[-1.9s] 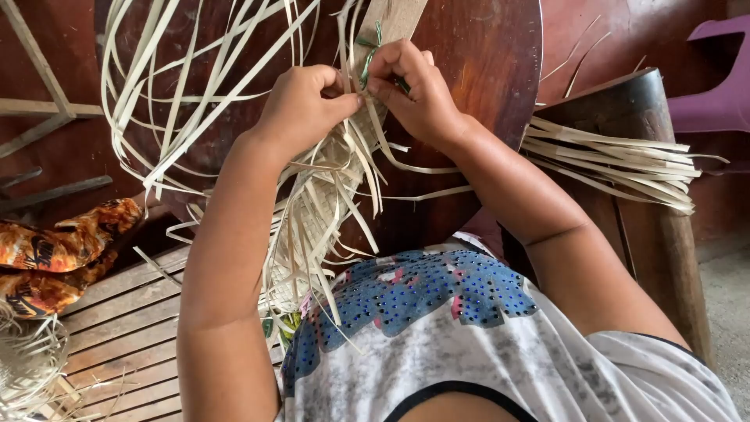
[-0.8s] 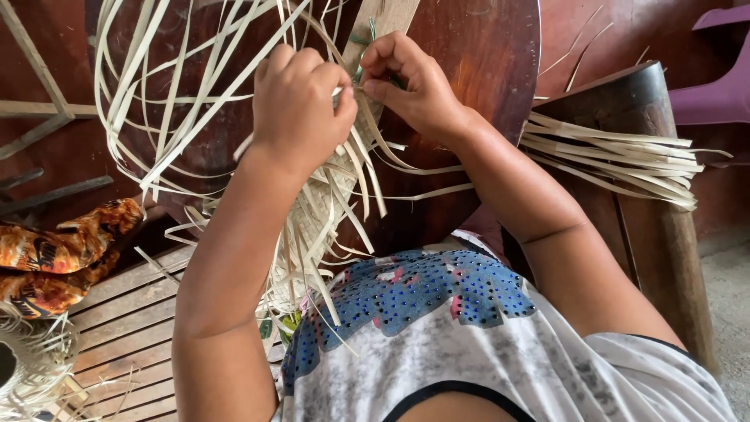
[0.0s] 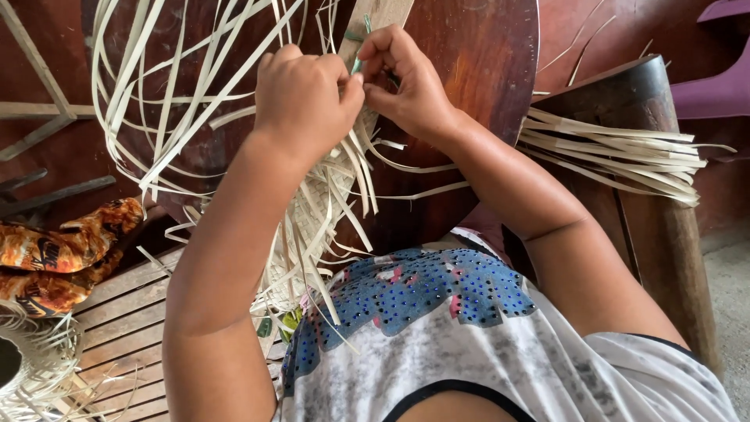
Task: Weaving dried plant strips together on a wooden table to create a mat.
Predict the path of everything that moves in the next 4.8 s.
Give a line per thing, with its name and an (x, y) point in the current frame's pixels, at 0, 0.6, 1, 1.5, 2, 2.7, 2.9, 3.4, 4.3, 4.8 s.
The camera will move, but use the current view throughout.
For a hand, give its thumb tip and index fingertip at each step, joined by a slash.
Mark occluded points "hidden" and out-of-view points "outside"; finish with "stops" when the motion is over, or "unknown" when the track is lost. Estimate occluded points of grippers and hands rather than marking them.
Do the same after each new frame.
left hand: (359, 71)/(341, 96) (350, 87)/(338, 110) (353, 83)/(347, 99) (346, 98)/(312, 50) (348, 98)/(342, 113) (344, 99)/(327, 112) (342, 101)/(341, 110) (355, 98)/(340, 99) (334, 98)/(333, 110) (336, 103)/(335, 99)
right hand: (362, 86)/(364, 62) (362, 87)/(359, 62) (359, 85)/(361, 60) (363, 88)/(364, 61) (370, 98)/(361, 86) (349, 69)/(355, 65) (344, 62)/(352, 73) (351, 69)/(352, 69) (351, 84)/(360, 84) (359, 82)/(353, 90)

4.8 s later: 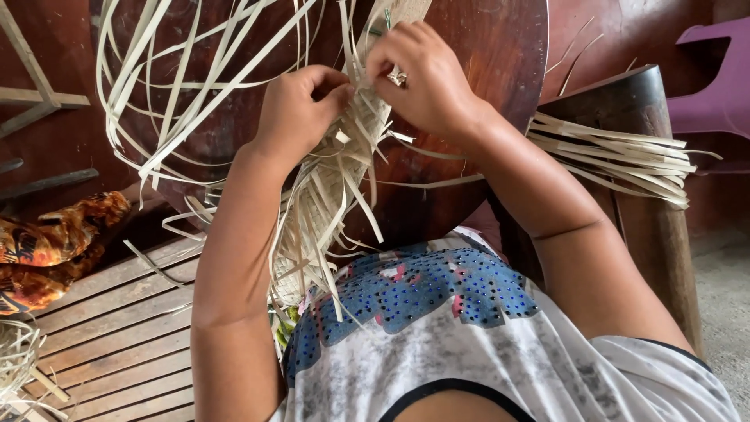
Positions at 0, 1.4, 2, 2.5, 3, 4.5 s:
left hand: (355, 91)/(353, 88) (358, 90)/(357, 101) (355, 90)/(356, 96) (354, 98)/(353, 107) (367, 90)/(361, 98) (373, 88)/(361, 100)
right hand: (379, 72)/(375, 78) (377, 114)/(404, 121) (377, 110)/(383, 120) (377, 26)/(384, 42) (370, 68)/(367, 70) (343, 11)/outside

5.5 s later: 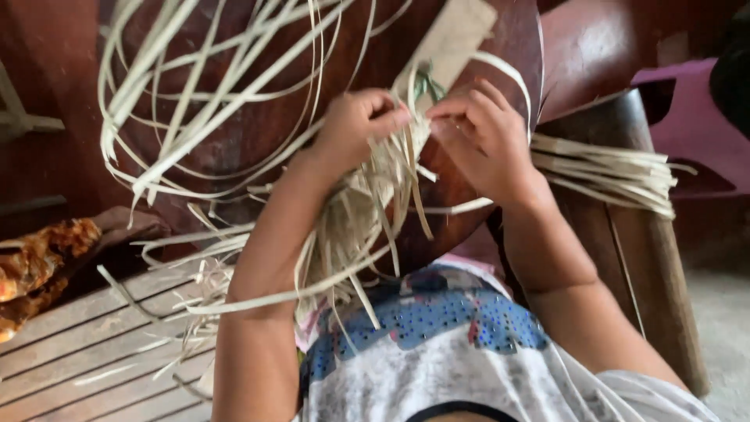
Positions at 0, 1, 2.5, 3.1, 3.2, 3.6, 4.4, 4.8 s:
long dried plant strip: (506, 68) (390, 37) (525, 39) (533, 48) (532, 47) (522, 15) (467, 259) (465, 259)
left hand: (408, 115)/(407, 120) (406, 124)/(401, 127) (409, 121)/(405, 125) (405, 124)/(406, 123) (405, 123)/(405, 121) (407, 121)/(401, 130) (408, 117)/(408, 123) (421, 126)/(419, 127)
right hand: (435, 118)/(431, 116) outside (413, 121)/(416, 112) (418, 118)/(415, 115) (418, 122)/(415, 112) (404, 107)/(417, 111) (425, 157)/(434, 143) (425, 121)/(423, 108)

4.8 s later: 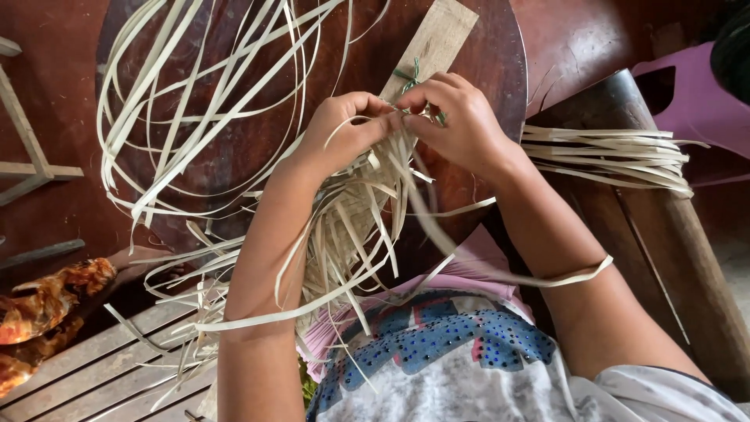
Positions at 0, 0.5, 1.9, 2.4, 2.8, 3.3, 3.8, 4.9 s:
long dried plant strip: (463, 256) (419, 14) (496, 35) (495, 37) (497, 38) (496, 42) (495, 38) (481, 48)
left hand: (401, 121)/(400, 124) (389, 112)/(388, 129) (400, 116)/(393, 120) (395, 115)/(389, 123) (392, 109)/(391, 109) (374, 116)/(384, 131) (384, 112)/(389, 106) (385, 119)/(378, 126)

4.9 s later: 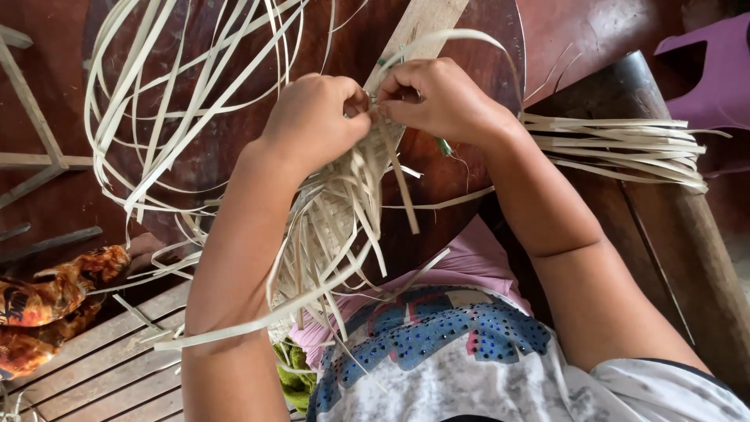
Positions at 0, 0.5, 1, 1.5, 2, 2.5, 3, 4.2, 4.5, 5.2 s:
long dried plant strip: (469, 34) (464, 53) (461, 99) (458, 83) (450, 54) (450, 51) (450, 46) (452, 55) (458, 52) (345, 46)
left hand: (367, 114)/(361, 120) (368, 113)/(366, 112) (368, 112)/(373, 115) (378, 110)/(375, 116) (372, 114)/(376, 111) (369, 115)/(372, 112) (374, 112)/(367, 118) (372, 112)/(368, 114) (369, 117)/(370, 112) (366, 115)/(366, 121)
right hand: (390, 111)/(383, 108) (387, 107)/(379, 105) (386, 107)/(382, 110) (383, 114)/(382, 112) (375, 101)/(380, 103) (372, 102)/(376, 106) (377, 106)/(377, 103) (377, 101)/(388, 92) (373, 93)/(377, 87) outside/(367, 37)

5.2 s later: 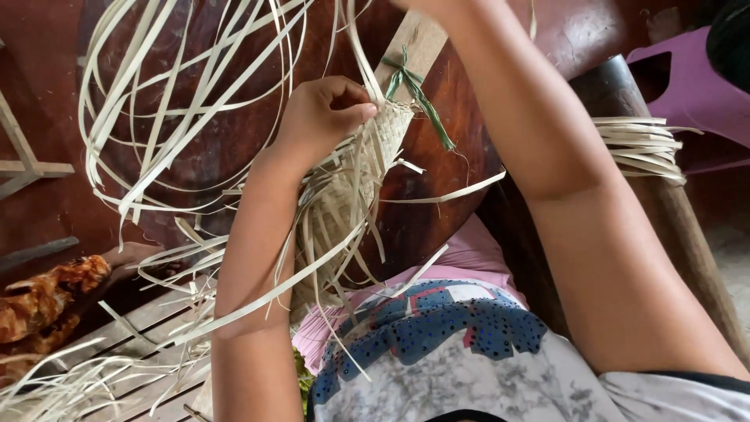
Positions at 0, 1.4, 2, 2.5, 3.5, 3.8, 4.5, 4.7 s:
long dried plant strip: (355, 41) (420, 15) (444, 17) (449, 28) (456, 36) stops
left hand: (374, 109)/(374, 115) (362, 121)/(356, 127) (347, 128)/(355, 135) (349, 132)/(350, 139) (350, 138)/(350, 148) (363, 130)/(348, 141) (366, 120)/(361, 128) (366, 122)/(362, 130)
right hand: outside/(376, 34) (364, 114)/(364, 113) (367, 119)/(378, 118) (374, 123)/(377, 114) (375, 126)/(380, 114) (373, 124)/(376, 113) (372, 112)/(383, 115) (371, 118)/(378, 115)

